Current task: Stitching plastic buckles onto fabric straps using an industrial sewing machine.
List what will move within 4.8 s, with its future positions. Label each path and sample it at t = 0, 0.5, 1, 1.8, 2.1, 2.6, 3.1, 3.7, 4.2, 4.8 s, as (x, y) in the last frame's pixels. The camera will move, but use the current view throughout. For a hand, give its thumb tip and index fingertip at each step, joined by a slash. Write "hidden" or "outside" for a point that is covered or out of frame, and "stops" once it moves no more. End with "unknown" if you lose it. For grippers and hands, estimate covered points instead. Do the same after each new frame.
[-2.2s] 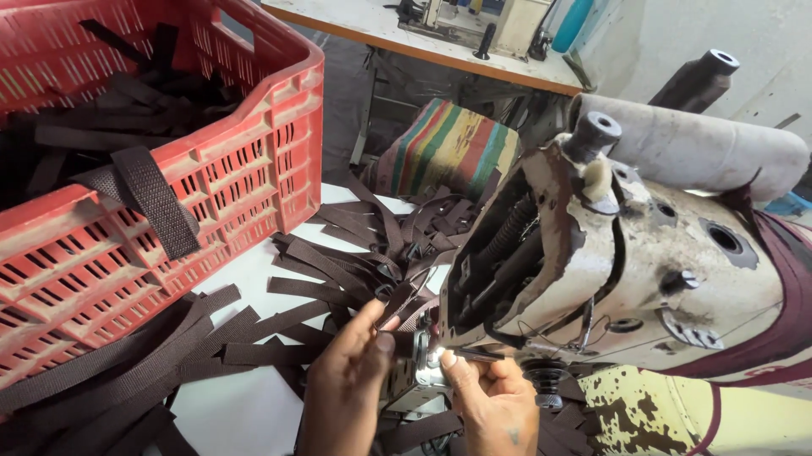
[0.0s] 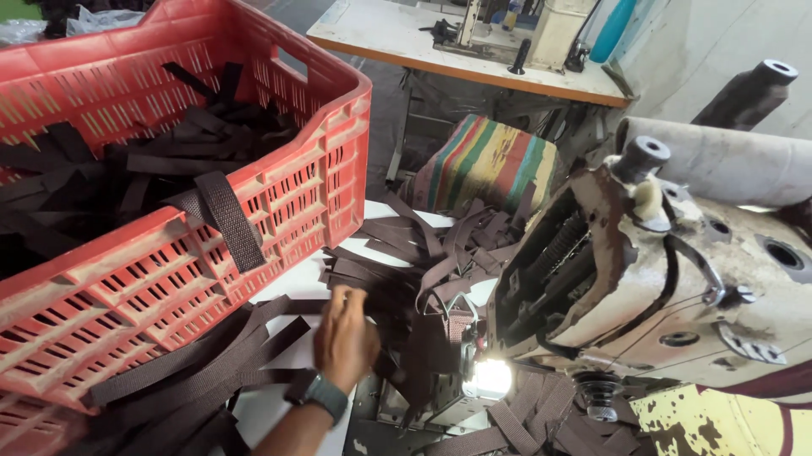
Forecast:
dark brown webbing strap: hidden hidden hidden outside outside (448, 453) outside outside (441, 450) outside
left hand: (359, 321)/(364, 300) (324, 281)/(329, 287) (236, 327)/(227, 339) outside outside/(449, 445) outside/(440, 441) outside outside (430, 445)/(440, 424) (453, 455)/(457, 437)

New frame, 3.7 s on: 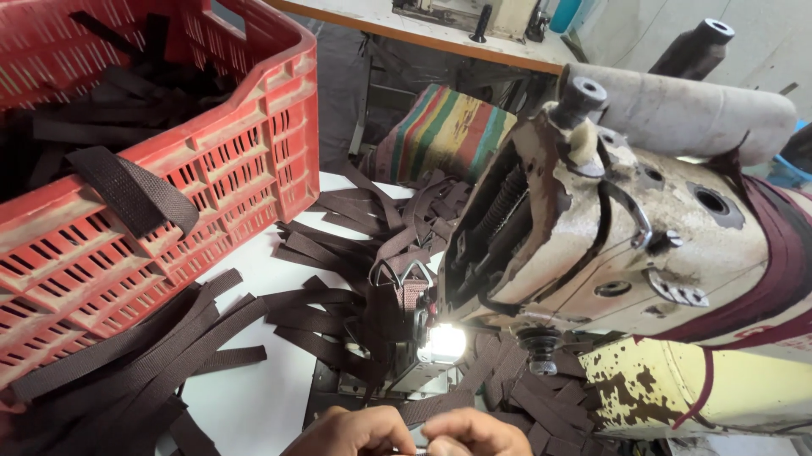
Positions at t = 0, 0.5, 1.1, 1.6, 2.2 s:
dark brown webbing strap: (409, 429) (403, 418) (422, 426) (422, 380) (429, 364)
left hand: outside/(402, 449) (389, 414)/(399, 393) (411, 421)/(415, 404) (413, 371)/(406, 345) (358, 335)/(366, 325)
right hand: (454, 429)/(435, 424) (443, 441)/(448, 440) (430, 431)/(436, 438) unknown

